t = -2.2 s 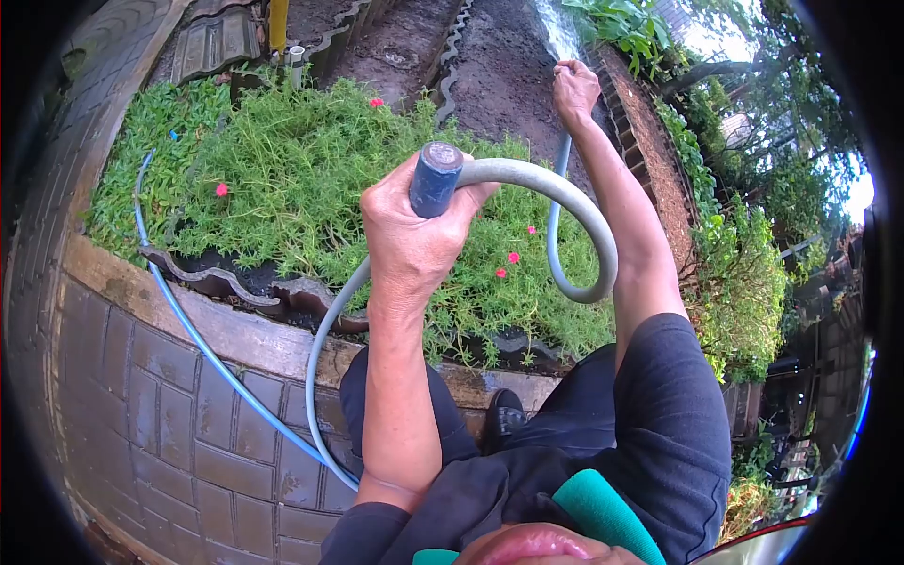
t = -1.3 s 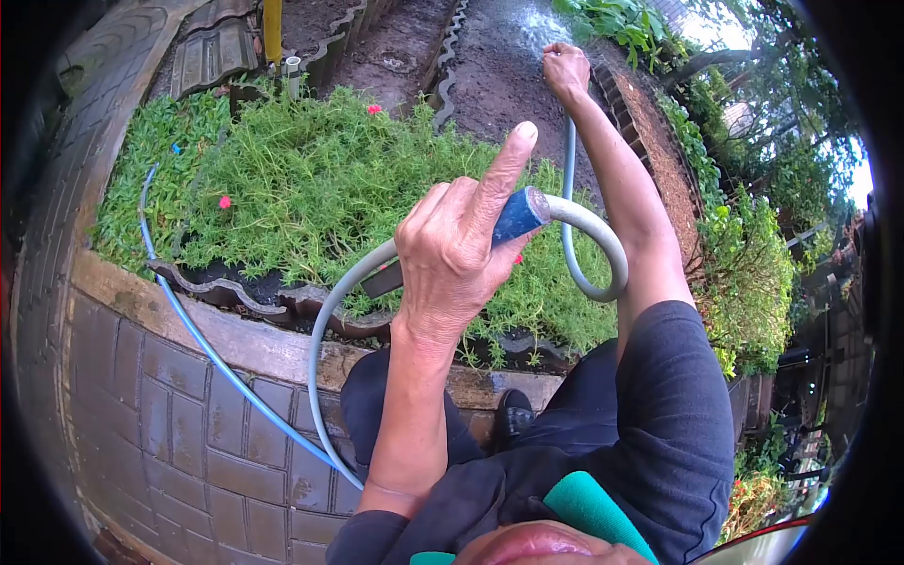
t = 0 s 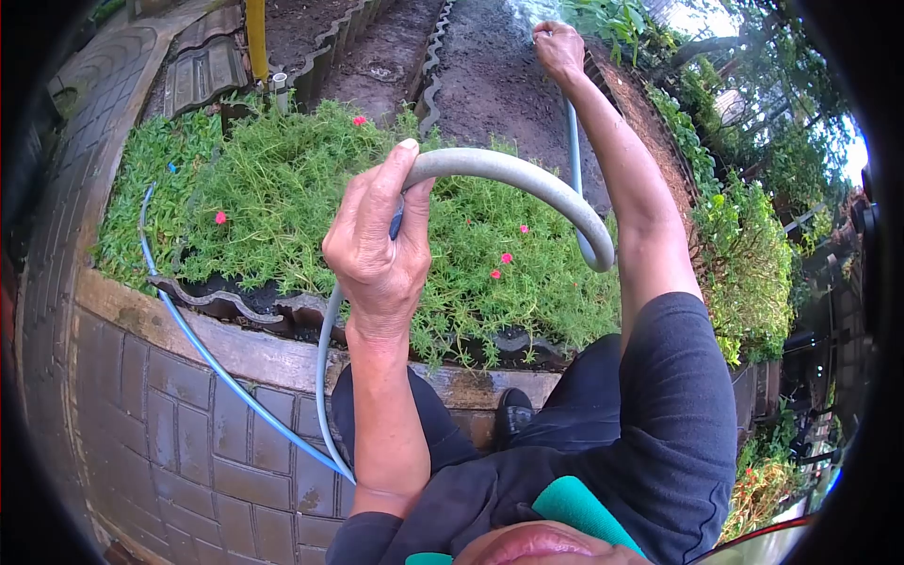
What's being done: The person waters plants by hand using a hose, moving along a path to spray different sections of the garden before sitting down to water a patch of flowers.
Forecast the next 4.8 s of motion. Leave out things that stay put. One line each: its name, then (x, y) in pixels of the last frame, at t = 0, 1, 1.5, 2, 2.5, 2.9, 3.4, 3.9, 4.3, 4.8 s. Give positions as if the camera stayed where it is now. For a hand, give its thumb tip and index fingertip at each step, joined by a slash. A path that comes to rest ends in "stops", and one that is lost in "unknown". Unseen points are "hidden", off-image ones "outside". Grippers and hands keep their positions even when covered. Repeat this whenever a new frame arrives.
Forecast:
grey-blue garden hose: (516, 171) (490, 195) (517, 198) (495, 200) (478, 200) (480, 214) stops
blue-handled garden tool: (395, 222) (371, 223) (400, 226) (375, 222) (366, 217) (367, 227) (355, 229) stops
left hand: (429, 177)/(410, 143) (423, 191)/(345, 127) (447, 206)/(407, 148) (411, 206)/(383, 151) (400, 198)/(377, 141) (390, 212)/(385, 153) (374, 216)/(373, 153) (374, 213)/(372, 152) (374, 212)/(370, 148) (406, 211)/(371, 153)
right hand: (541, 34)/(533, 30) (542, 36)/(538, 34) (513, 63)/(510, 60) (491, 95)/(492, 92) (481, 87)/(485, 81) (478, 84)/(481, 79) (475, 81)/(477, 78) (482, 79)/(484, 77) stops

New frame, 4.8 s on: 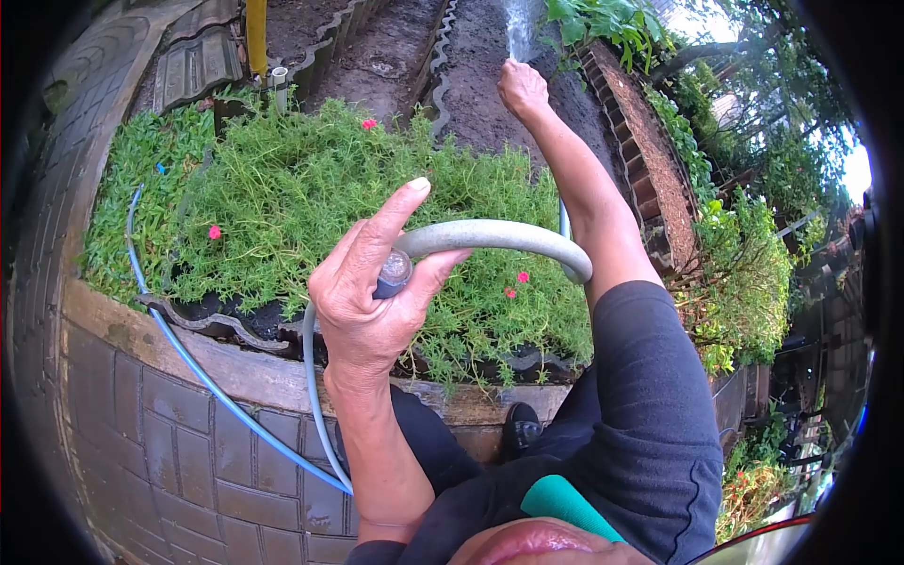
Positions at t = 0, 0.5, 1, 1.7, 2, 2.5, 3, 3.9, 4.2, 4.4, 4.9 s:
grey-blue garden hose: (506, 233) (509, 232) (510, 231) (522, 234) (534, 244) (549, 271) (574, 312) (569, 346) (585, 350) (586, 363) (586, 355)
blue-handled garden tool: (391, 274) (396, 273) (398, 275) (419, 272) (441, 275) (480, 292) (536, 311) (592, 330) stops
left hand: (454, 257)/(416, 188) (460, 256)/(423, 206) (461, 261)/(426, 211) (478, 260)/(450, 217) (499, 270)/(473, 224) (530, 291)/(517, 244) (580, 322)/(577, 273) (612, 343)/(619, 298) stops
right hand: (504, 80)/(508, 76) (514, 80)/(520, 77) (509, 85)/(517, 80) (536, 102)/(535, 100) (547, 112)/(548, 111) (533, 137)/(529, 134) (561, 168)/(551, 168) (652, 237)/(652, 234) (610, 200)/(605, 196) (594, 193)/(590, 190) (656, 219)/(655, 217)

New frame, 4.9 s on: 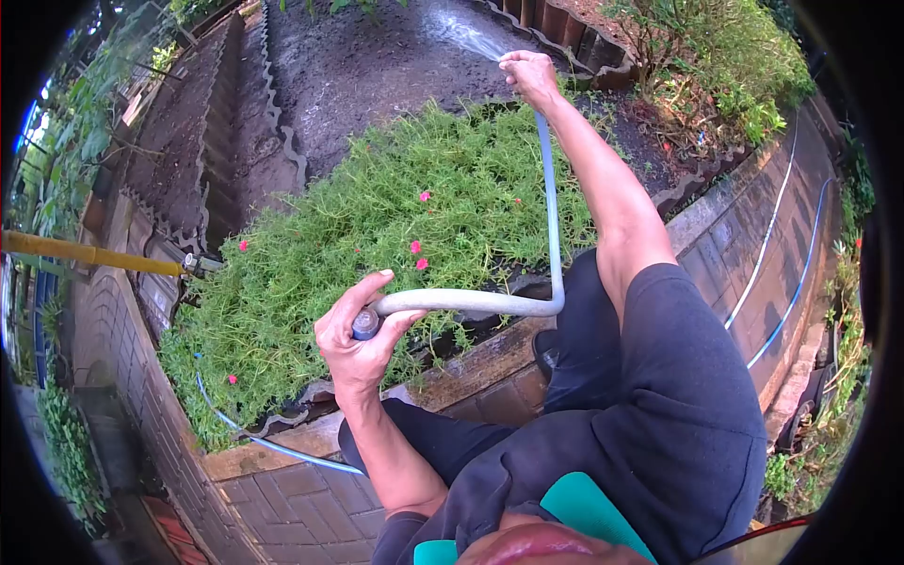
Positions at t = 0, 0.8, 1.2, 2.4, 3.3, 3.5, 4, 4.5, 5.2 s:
grey-blue garden hose: (477, 301) (471, 305) (480, 299) (480, 306) (458, 307) (453, 309) (467, 302) (469, 301) (484, 290)
blue-handled garden tool: (366, 325) (369, 329) (379, 321) (374, 326) (328, 334) (331, 334) (338, 324) (346, 322) (371, 308)
left hand: (419, 312)/(383, 273) (424, 317)/(388, 278) (433, 311)/(399, 272) (430, 314)/(393, 271) (363, 305)/(326, 275) (369, 308)/(328, 276) (375, 296)/(338, 266) (388, 296)/(352, 265) (415, 286)/(383, 254)
right hand: (505, 65)/(501, 64) (471, 54)/(469, 55) (480, 44)/(476, 43) (488, 54)/(485, 50) (511, 130)/(500, 125) (543, 115)/(543, 121) (630, 131)/(626, 133) (643, 130)/(644, 131) (644, 128)/(646, 123)

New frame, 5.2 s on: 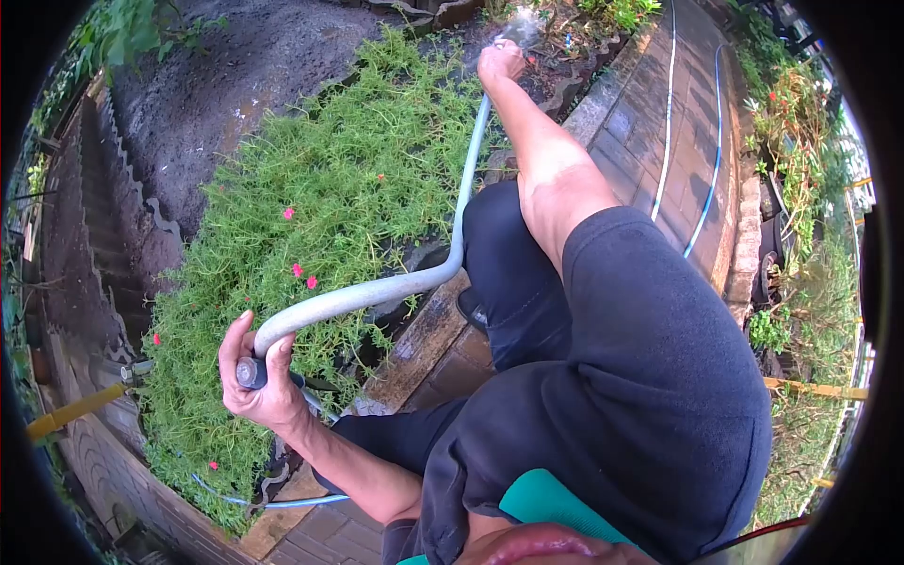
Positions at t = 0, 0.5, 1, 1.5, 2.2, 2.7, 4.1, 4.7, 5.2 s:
right hand: (494, 49)/(495, 44) (491, 47)/(492, 44) (493, 48)/(495, 44) (497, 55)/(495, 47) (501, 54)/(503, 47) (502, 55)/(501, 48) (489, 63)/(484, 60) (499, 51)/(499, 44) (506, 47)/(509, 42)

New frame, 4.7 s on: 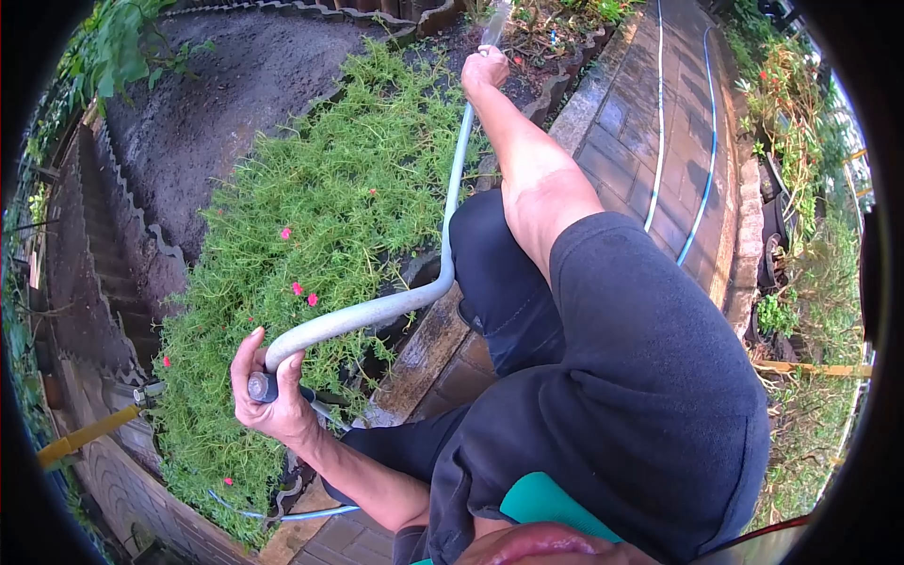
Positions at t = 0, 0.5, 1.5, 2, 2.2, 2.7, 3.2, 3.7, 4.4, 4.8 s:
grey-blue garden hose: (364, 314) (366, 309) (366, 309) (359, 310) (357, 319) (344, 382) (359, 350) (355, 314) (359, 253) (438, 196)
blue-handled garden tool: (267, 388) (267, 384) (269, 384) (265, 389) (256, 398) (228, 462) (239, 474) (275, 430) (256, 440) (242, 463)
left hand: (294, 348)/(254, 334) (296, 345)/(255, 329) (294, 344)/(255, 328) (291, 349)/(250, 333) (278, 358)/(238, 346) (231, 438)/(198, 419) (254, 457)/(224, 423) (300, 438)/(266, 415) (279, 444)/(251, 425) (245, 435)/(222, 415)
right hand: (479, 55)/(479, 49) (486, 51)/(489, 45) (496, 69)/(491, 71) (460, 72)/(460, 74) (448, 84)/(450, 87) (356, 133)/(364, 137) (276, 231)/(271, 234) (241, 326)/(239, 327) (288, 251)/(290, 251) (387, 134)/(391, 132)

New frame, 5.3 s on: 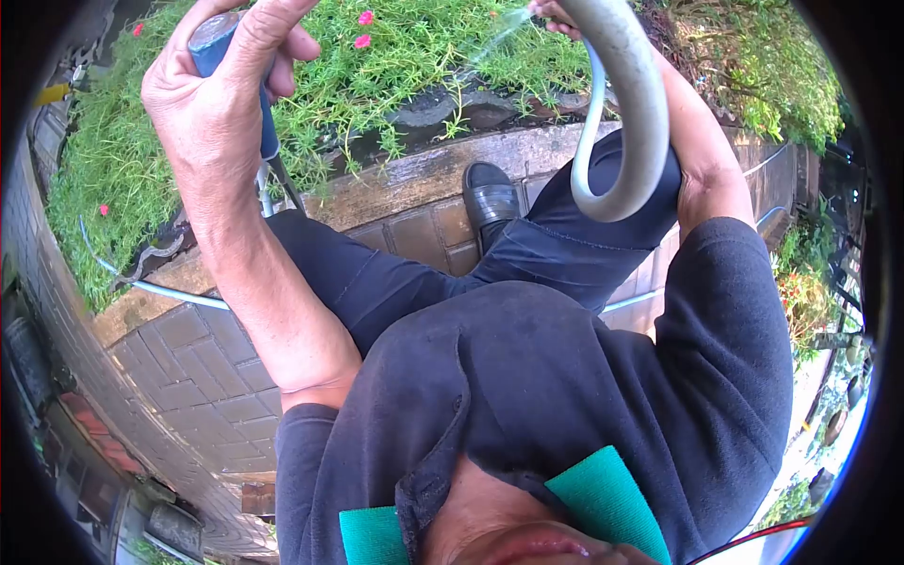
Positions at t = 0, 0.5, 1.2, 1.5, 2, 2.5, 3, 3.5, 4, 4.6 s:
grey-blue garden hose: (641, 99) (702, 105) (682, 88) (696, 91) (675, 100) (663, 104) (600, 101) (497, 78) (490, 112) (424, 45)
blue-handled garden tool: (220, 51) (276, 32) (338, 33) (362, 36) (369, 34) (377, 41) (382, 31) (262, 21) (239, 51) (127, 120)
left hand: outside outside (456, 8)/outside (475, 18)/outside (482, 13)/outside (484, 24)/outside (470, 42)/outside outside (352, 33)/outside (202, 54)/(182, 18)
right hand: (559, 27)/(566, 36) (539, 39)/(544, 46) (508, 58)/(513, 63) (509, 64)/(514, 68) (495, 70)/(498, 74) (507, 70)/(508, 72) (555, 43)/(551, 44) (725, 31)/(727, 37) (659, 60)/(655, 61) outside

